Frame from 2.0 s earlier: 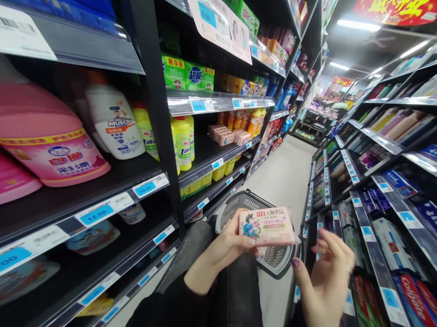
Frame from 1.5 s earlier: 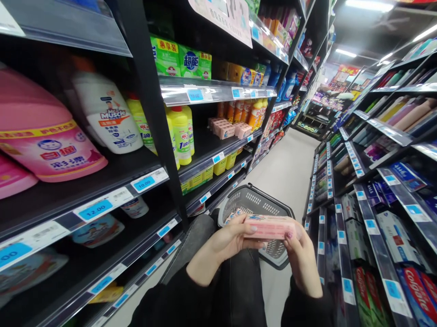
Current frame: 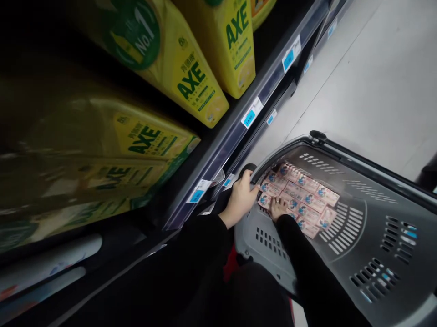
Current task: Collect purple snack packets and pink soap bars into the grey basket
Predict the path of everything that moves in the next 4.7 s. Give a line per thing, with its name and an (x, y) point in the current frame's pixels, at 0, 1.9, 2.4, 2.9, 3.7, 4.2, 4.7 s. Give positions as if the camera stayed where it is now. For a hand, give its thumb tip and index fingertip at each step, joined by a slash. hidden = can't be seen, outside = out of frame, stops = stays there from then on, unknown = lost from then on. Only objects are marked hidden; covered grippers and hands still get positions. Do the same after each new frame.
right hand: (267, 211)/(272, 197) (270, 207)/(275, 202) (271, 205)/(272, 202) (266, 198)/(265, 195) (265, 207)/(262, 201) (262, 199)/(261, 196) (269, 209)/(262, 205)

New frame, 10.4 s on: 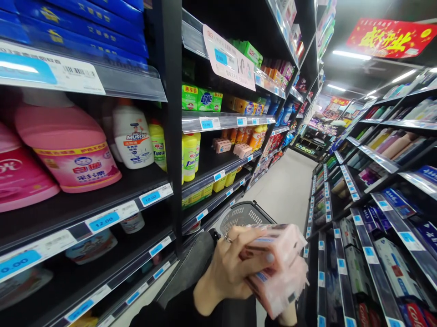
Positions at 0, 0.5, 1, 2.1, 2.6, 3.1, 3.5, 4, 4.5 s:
pink wrapped soap bar: (281, 286) (264, 251) (236, 236) (248, 236) (247, 233) (246, 229) stops
pink wrapped soap bar: hidden (291, 242) (248, 226) hidden hidden (229, 210) (245, 184) (275, 182) (276, 210)
left hand: (262, 273)/(271, 259) (274, 267)/(259, 212) (233, 219)/(230, 226) unknown

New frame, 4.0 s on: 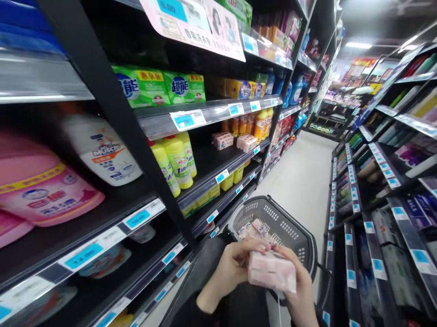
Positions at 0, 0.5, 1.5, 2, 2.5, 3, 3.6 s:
pink wrapped soap bar: (272, 271) hidden (261, 242) (252, 214) (250, 233) (253, 224) (253, 227)
left hand: (263, 270)/(264, 251) (272, 306)/(276, 276) (262, 254)/(267, 251) (240, 221)/(241, 215) (245, 234)/(245, 232) stops
right hand: (272, 268)/(274, 250) (279, 301)/(283, 274) (277, 283)/(277, 276) (255, 233)/(255, 237) (252, 244)/(254, 249) (265, 235)/(267, 232) (252, 243)/(256, 247)

